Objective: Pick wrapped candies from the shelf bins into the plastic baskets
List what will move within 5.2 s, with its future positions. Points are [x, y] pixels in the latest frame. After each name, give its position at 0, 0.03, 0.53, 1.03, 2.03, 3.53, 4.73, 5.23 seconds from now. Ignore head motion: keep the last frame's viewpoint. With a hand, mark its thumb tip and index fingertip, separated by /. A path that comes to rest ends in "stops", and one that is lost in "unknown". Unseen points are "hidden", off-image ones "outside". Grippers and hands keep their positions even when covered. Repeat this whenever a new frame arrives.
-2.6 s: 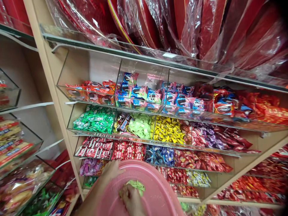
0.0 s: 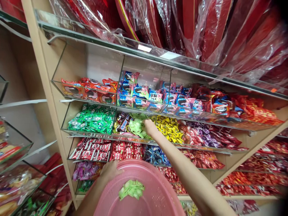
pink plastic basket: [136, 197] [136, 198] [136, 200] [136, 210] [135, 210] [136, 189] [136, 183] [135, 172]
light green wrapped candy: hidden hidden [144, 125] [132, 165] [139, 180] hidden hidden hidden
right hand: [145, 127]/[143, 126] [145, 127]/[143, 125] [144, 126]/[144, 123] [133, 169]/[133, 166] [142, 179]/[139, 177] [133, 116]/[131, 114] [135, 114]/[133, 112] unknown

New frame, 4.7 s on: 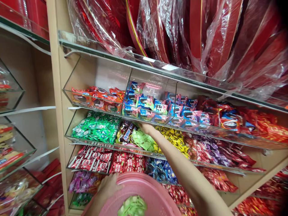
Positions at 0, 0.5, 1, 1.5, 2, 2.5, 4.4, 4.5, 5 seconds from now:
pink plastic basket: [137, 202] [136, 189] [138, 195] [138, 198] [137, 201] [138, 205] outside outside outside

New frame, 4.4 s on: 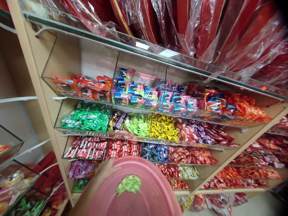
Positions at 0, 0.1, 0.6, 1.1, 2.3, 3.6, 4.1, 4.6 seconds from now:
pink plastic basket: [134, 194] [134, 194] [134, 192] [134, 193] [133, 194] [133, 193] [133, 194] [132, 206]
light green wrapped candy: hidden hidden hidden hidden hidden [142, 123] [142, 122] [134, 169]

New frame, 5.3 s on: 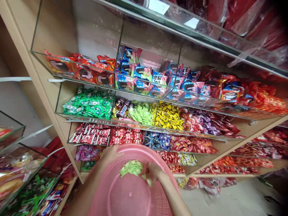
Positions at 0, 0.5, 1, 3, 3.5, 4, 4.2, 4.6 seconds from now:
light green wrapped candy: [148, 179] [145, 182] [143, 184] hidden hidden [144, 176] [144, 177] [146, 176]

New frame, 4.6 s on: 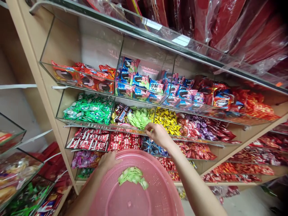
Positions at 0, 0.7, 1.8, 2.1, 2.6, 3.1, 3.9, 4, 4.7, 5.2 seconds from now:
pink plastic basket: [135, 190] [134, 187] [135, 187] [134, 187] [133, 193] [132, 199] stops
handful of light green wrapped candies: hidden hidden [144, 123] [146, 121] [144, 132] [131, 195] [131, 201] stops
right hand: [146, 131]/[144, 131] [139, 127]/[142, 126] [143, 126]/[144, 125] [144, 122]/[145, 122] [144, 134]/[144, 133] [128, 203]/[134, 195] [137, 190]/[135, 187] [133, 206]/[127, 186] [141, 204]/[132, 191] [136, 197]/[133, 197]

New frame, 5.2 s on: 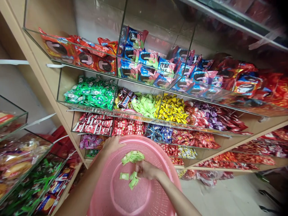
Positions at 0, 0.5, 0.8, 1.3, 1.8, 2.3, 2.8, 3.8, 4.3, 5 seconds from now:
handful of light green wrapped candies: [134, 180] [132, 185] [131, 188] hidden hidden hidden hidden hidden hidden hidden
right hand: [139, 176]/[136, 176] [132, 191]/[134, 179] [131, 192]/[130, 184] unknown

